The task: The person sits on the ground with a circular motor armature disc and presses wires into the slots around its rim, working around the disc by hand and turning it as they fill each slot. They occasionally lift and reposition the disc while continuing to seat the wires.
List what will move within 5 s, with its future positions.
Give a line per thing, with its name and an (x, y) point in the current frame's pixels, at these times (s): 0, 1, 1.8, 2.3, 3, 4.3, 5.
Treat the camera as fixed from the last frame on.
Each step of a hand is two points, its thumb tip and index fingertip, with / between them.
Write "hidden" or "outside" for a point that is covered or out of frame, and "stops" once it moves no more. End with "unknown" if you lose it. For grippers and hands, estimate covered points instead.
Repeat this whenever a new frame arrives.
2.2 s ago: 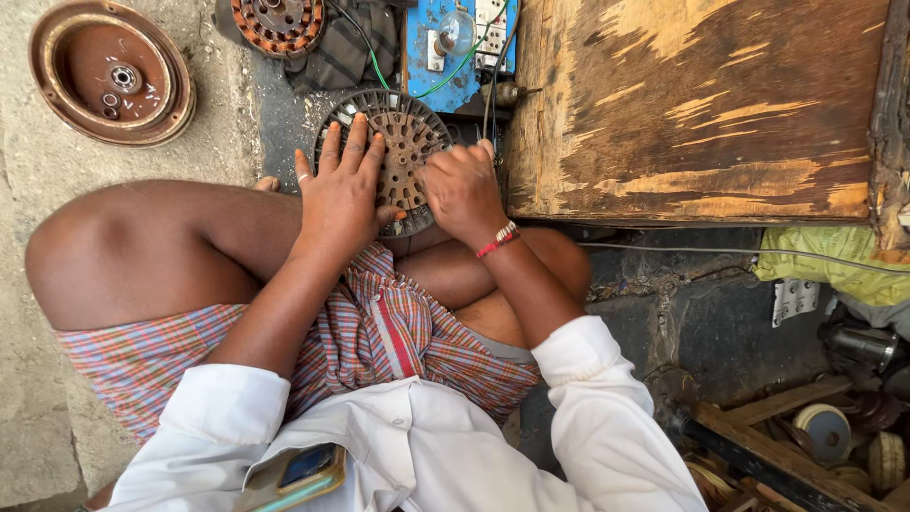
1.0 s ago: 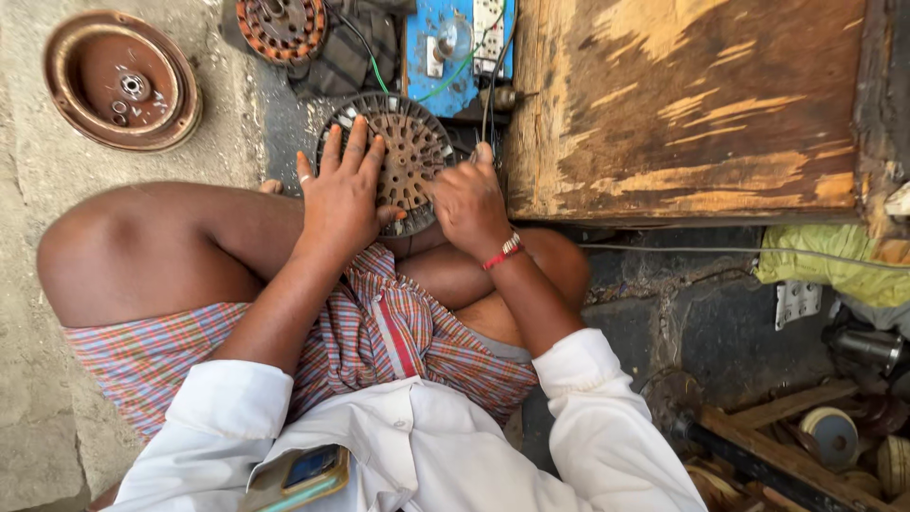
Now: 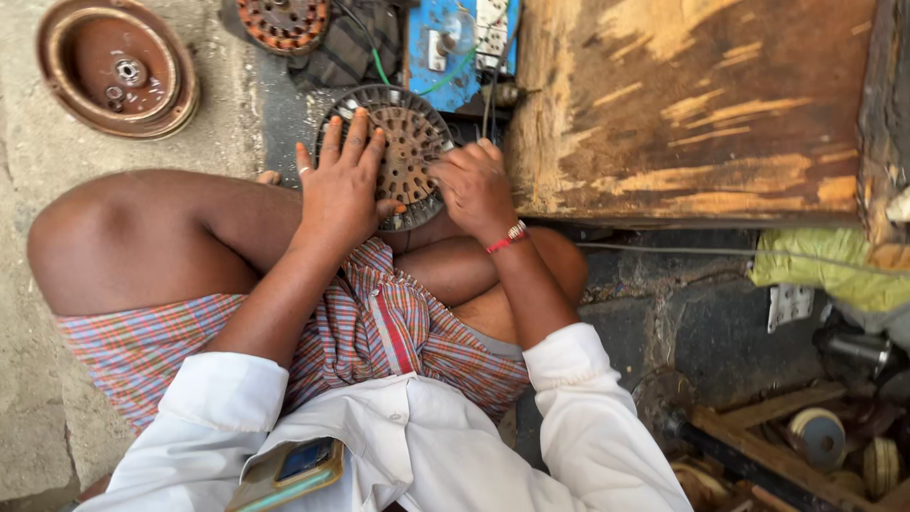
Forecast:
right hand: (440, 178)/(433, 174) (445, 182)/(440, 179) (436, 181)/(428, 180) (433, 175)/(425, 173) (427, 178)/(422, 174) (426, 192)/(422, 194) (429, 194)/(424, 192)

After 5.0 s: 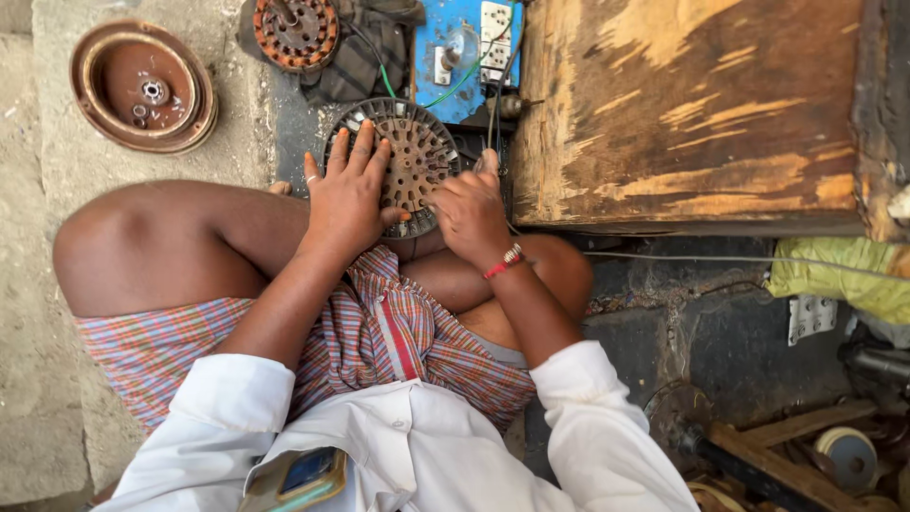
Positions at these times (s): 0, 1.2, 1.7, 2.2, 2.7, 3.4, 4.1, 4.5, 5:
small thin dark scrap: hidden (516, 175) (466, 170) (470, 161) (483, 183) hidden hidden hidden hidden
left hand: (401, 220)/(382, 141) (405, 233)/(368, 152) (409, 230)/(381, 160) (403, 219)/(378, 154) (401, 215)/(378, 149) (409, 211)/(382, 137) (405, 212)/(379, 141) (413, 221)/(386, 152) (415, 204)/(387, 148)
right hand: (433, 203)/(429, 201) (515, 179)/(520, 173) (473, 174)/(473, 172) (476, 169)/(471, 160) (495, 183)/(490, 175) (494, 207)/(485, 200) (478, 181)/(472, 177) (438, 167)/(435, 162) (430, 184)/(424, 178)

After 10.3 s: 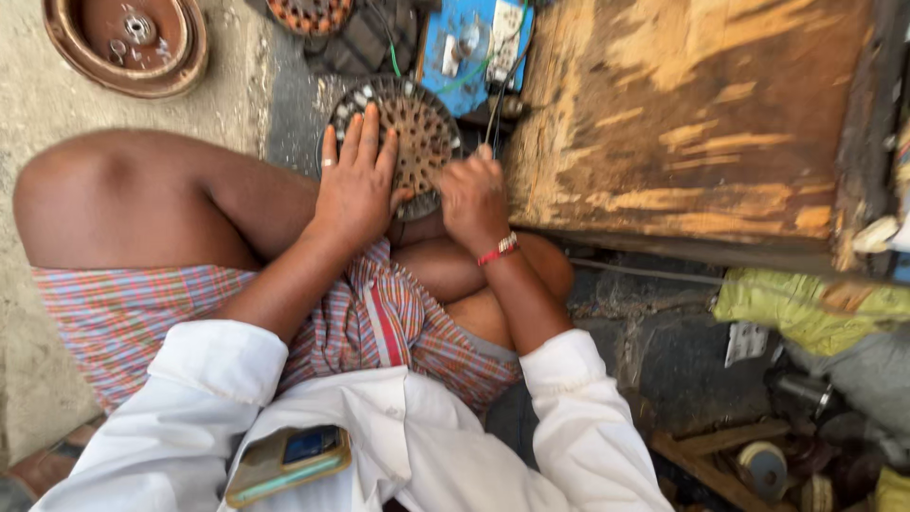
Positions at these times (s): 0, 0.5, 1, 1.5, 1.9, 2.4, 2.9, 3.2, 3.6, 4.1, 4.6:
right hand: (444, 185)/(435, 179) (437, 167)/(428, 166) (445, 169)/(434, 170) stops

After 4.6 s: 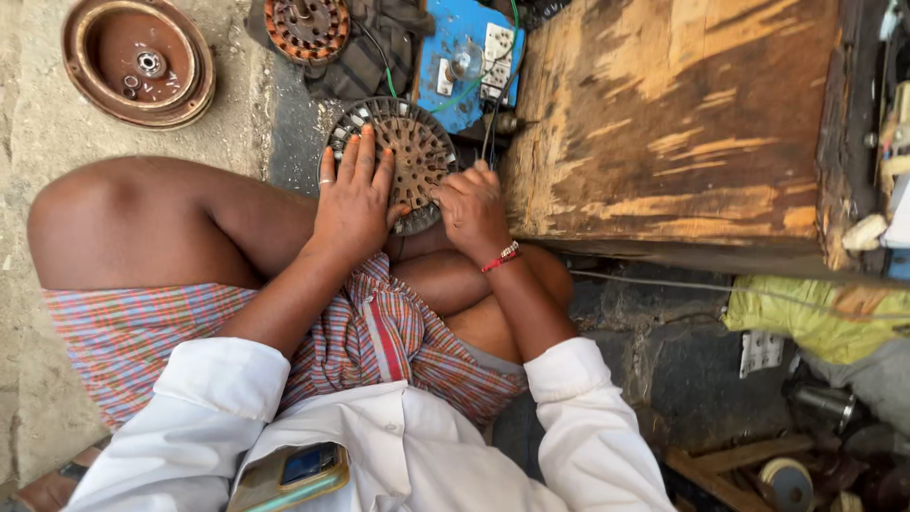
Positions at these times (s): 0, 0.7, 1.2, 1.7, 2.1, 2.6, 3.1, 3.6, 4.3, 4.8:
right hand: (438, 188)/(429, 185) (438, 188)/(425, 184) (433, 192)/(424, 184) (430, 187)/(420, 179) (427, 190)/(419, 188) (426, 189)/(419, 185) (425, 191)/(417, 190) (426, 186)/(416, 180) (425, 193)/(416, 193) (491, 175)/(491, 170)

